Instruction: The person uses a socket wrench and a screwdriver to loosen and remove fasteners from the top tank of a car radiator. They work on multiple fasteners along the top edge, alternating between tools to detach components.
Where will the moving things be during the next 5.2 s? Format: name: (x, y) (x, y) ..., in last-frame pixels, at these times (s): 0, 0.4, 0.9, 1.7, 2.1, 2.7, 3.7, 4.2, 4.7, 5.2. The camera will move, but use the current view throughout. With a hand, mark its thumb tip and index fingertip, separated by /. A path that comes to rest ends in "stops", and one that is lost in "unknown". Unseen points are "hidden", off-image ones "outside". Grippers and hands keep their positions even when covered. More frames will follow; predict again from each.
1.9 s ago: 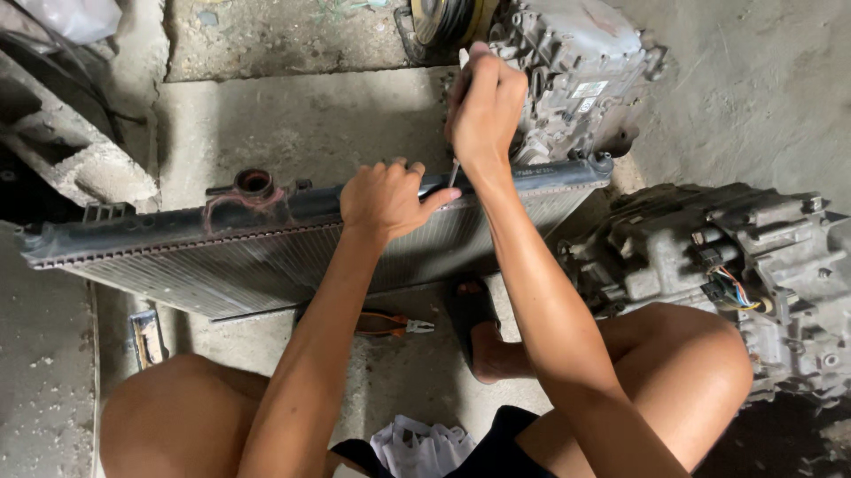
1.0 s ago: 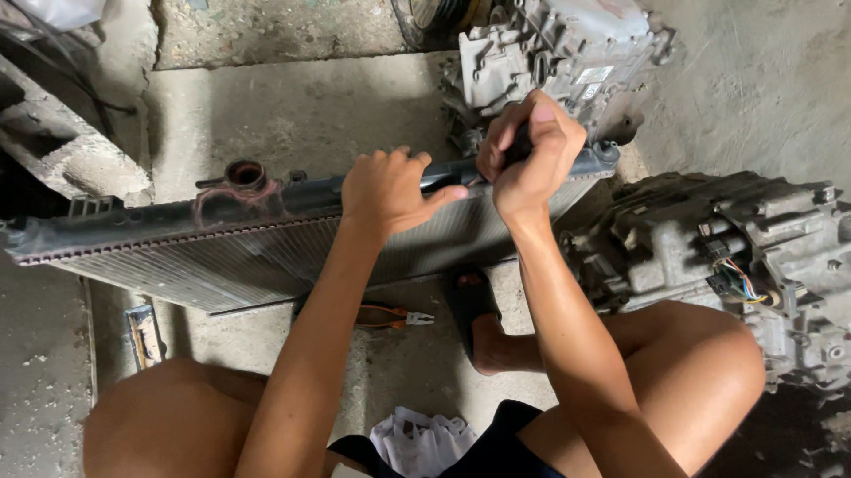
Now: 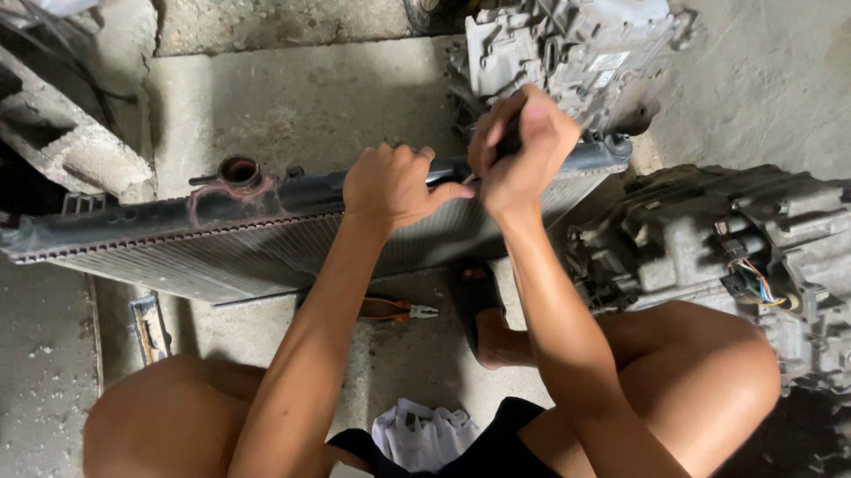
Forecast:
black and red screwdriver: (505, 143) (467, 98) (457, 91) (497, 165) (481, 94) (555, 113) (510, 105) (499, 101) (542, 145) (529, 118)
left hand: (471, 198)/(421, 160) (464, 181)/(416, 161) (460, 179)/(412, 163) (470, 204)/(413, 171) (475, 181)/(418, 168) (476, 181)/(421, 152) (487, 182)/(438, 164) (484, 179)/(435, 167) (489, 198)/(435, 167) (491, 192)/(434, 167)
right hand: (544, 98)/(498, 140) (501, 25)/(467, 86) (482, 6)/(455, 64) (534, 127)/(498, 157) (524, 7)/(489, 75) (626, 47)/(568, 95) (560, 31)/(519, 74) (542, 13)/(504, 71) (594, 100)/(546, 132) (580, 59)/(534, 102)

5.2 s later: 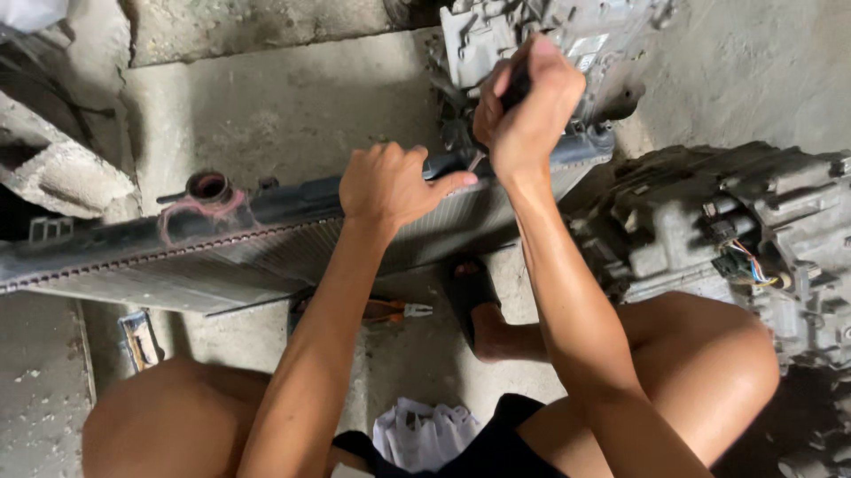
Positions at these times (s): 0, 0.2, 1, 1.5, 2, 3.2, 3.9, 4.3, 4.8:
black and red screwdriver: (505, 106) (491, 92) (494, 111) (474, 82) (500, 102) (486, 102) (462, 91) (477, 107) (460, 94)
left hand: (475, 187)/(414, 165) (472, 181)/(412, 172) (475, 185)/(413, 168) (472, 176)/(412, 172) (471, 187)/(412, 170) (459, 183)/(408, 175) (454, 175)/(413, 166) (448, 185)/(413, 161) (445, 178)/(413, 161)
right hand: (555, 38)/(510, 88) (540, 13)/(498, 74) (544, 40)/(498, 93) outside/(481, 55) (554, 38)/(508, 83) (541, 28)/(494, 77) outside/(472, 54) (534, 35)/(487, 81) outside/(473, 56)

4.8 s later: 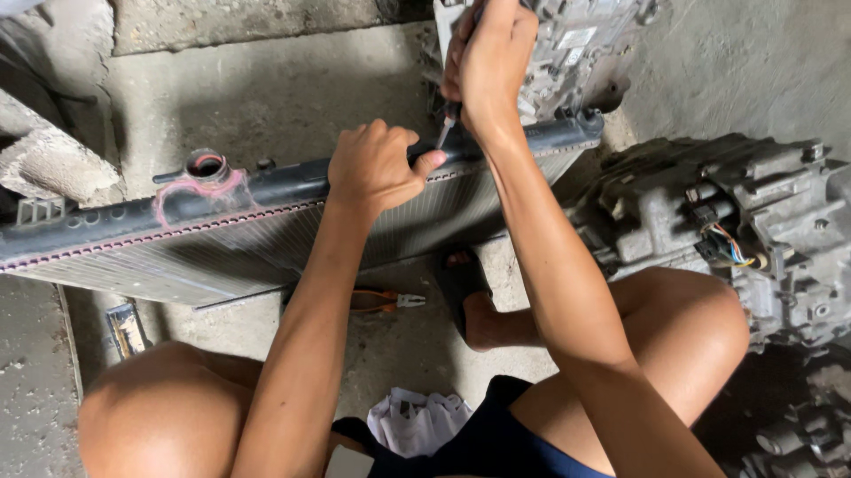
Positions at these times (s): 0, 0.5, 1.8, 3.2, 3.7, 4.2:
black and red screwdriver: (460, 77) (540, 102) (486, 68) (517, 73) (513, 71) (525, 65)
left hand: (444, 159)/(412, 144) (474, 162)/(429, 140) (473, 140)/(428, 143) (482, 160)/(429, 138) (482, 159)/(427, 153) (467, 128)/(423, 141)
right hand: outside/(473, 40) (600, 53)/(544, 87) outside/(493, 28) (566, 12)/(522, 60) (565, 7)/(519, 65) outside/(526, 34)

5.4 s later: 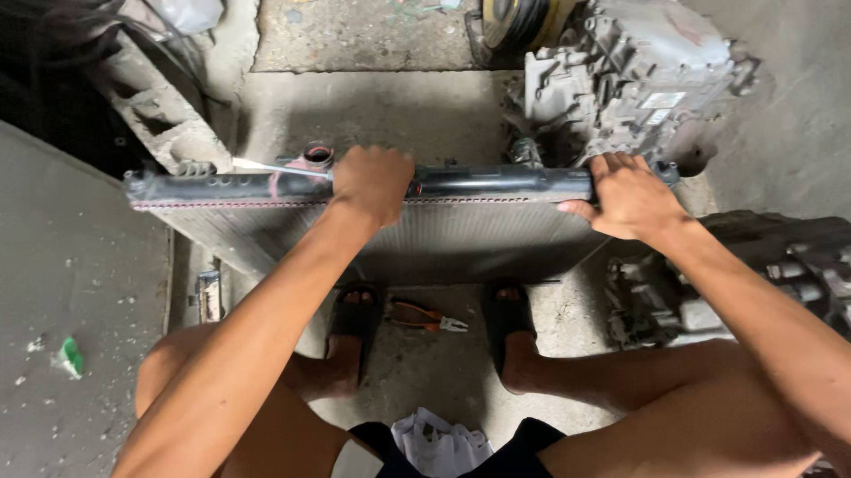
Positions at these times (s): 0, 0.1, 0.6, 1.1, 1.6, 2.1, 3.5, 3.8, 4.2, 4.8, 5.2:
black and red screwdriver: (348, 178) (347, 178) (343, 178) (291, 193) (516, 168) (507, 189) (522, 118) (523, 105) (524, 91) (511, 141) (531, 156)
car radiator with black top tank: (402, 222) (406, 222) (400, 234) (350, 233) (345, 242) (347, 231) (353, 223) (355, 221) (354, 220) (356, 226) (355, 229)
left hand: (385, 206)/(397, 175) (384, 196)/(394, 179) (378, 208)/(385, 199) (335, 221)/(341, 199) (583, 143)/(549, 175) (556, 152)/(527, 184) (550, 81)/(531, 110) (548, 68)/(535, 93) (548, 61)/(535, 82) (541, 98)/(529, 131) (563, 113)/(547, 145)
right hand: (560, 208)/(603, 168) (561, 208)/(602, 169) (559, 228)/(608, 191) (513, 241)/(561, 198) (513, 245)/(547, 196) (519, 235)/(539, 192) (499, 202)/(528, 201) (495, 200)/(526, 182) (493, 196)/(527, 183) (503, 215)/(529, 204) (515, 214)/(523, 208)

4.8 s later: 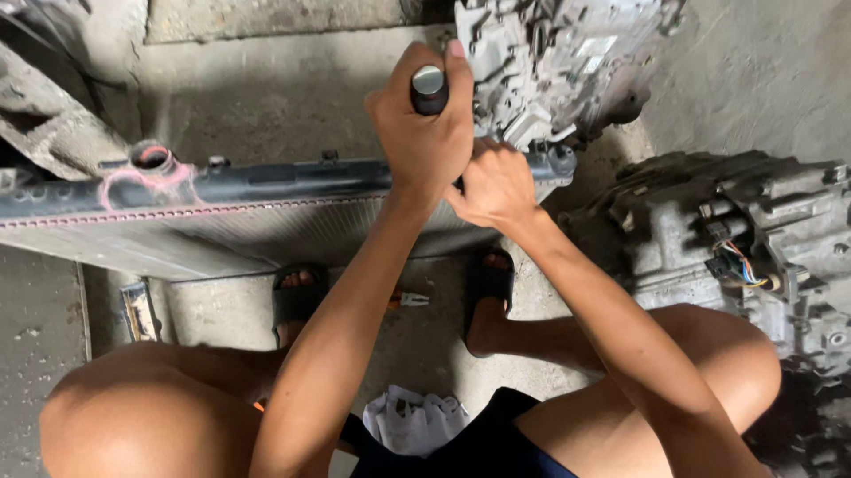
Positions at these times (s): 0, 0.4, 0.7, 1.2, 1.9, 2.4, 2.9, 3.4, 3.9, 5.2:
black and red screwdriver: (429, 101) (454, 117) (452, 83) (450, 48) (447, 179) (448, 68) (486, 251) (409, 119) (426, 83) (458, 52)
left hand: (456, 46)/(448, 87) (483, 63)/(470, 103) (475, 32)/(463, 68) (473, 8)/(466, 22) (479, 124)/(474, 154) (469, 22)/(461, 33) (516, 201)/(498, 231) (435, 74)/(427, 110) (444, 43)/(435, 71) (477, 28)/(469, 35)
right hand: (440, 184)/(467, 169) (453, 181)/(461, 174) (445, 180)/(465, 167) (437, 171)/(463, 149) (452, 188)/(455, 149) (441, 177)/(461, 155) (456, 192)/(467, 162) (448, 181)/(465, 167) stops

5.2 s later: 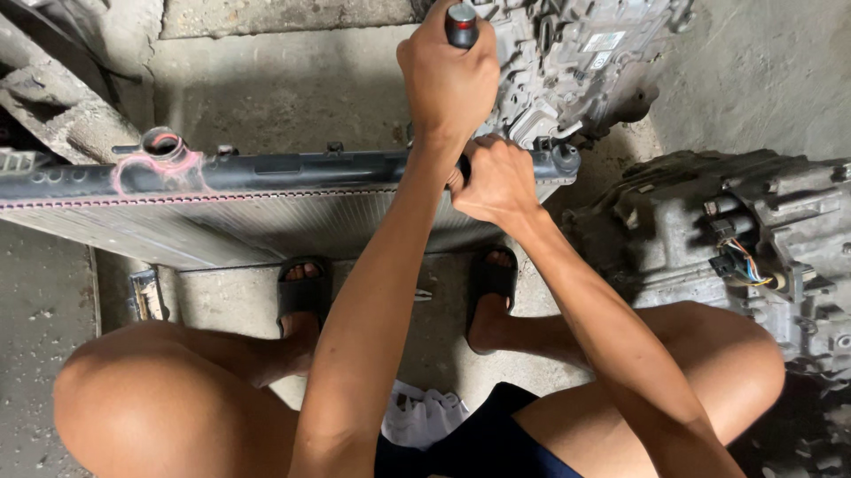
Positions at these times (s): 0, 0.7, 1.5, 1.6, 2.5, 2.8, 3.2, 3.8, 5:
black and red screwdriver: (460, 42) (446, 108) (396, 95) (397, 77) (524, 153) (495, 71) (496, 190) (475, 88) (540, 92)
car radiator with black top tank: (286, 206) (290, 205) (290, 205) (290, 203) (296, 201) (293, 211) (291, 207) (289, 210) (274, 189)
left hand: (479, 18)/(471, 26) (468, 60)/(460, 94) (414, 42)/(413, 81) (416, 34)/(422, 50) (559, 117)/(536, 140) (521, 41)/(504, 49) (526, 144)/(508, 175) (497, 49)/(484, 67) (429, 143)/(392, 133)
right hand: (446, 171)/(467, 156) (460, 183)/(466, 166) (435, 174)/(460, 151) (435, 170)/(458, 152) (523, 127)/(527, 127) (457, 193)/(467, 166) (470, 170)/(471, 143) (454, 190)/(455, 145) (509, 72)/(532, 73)

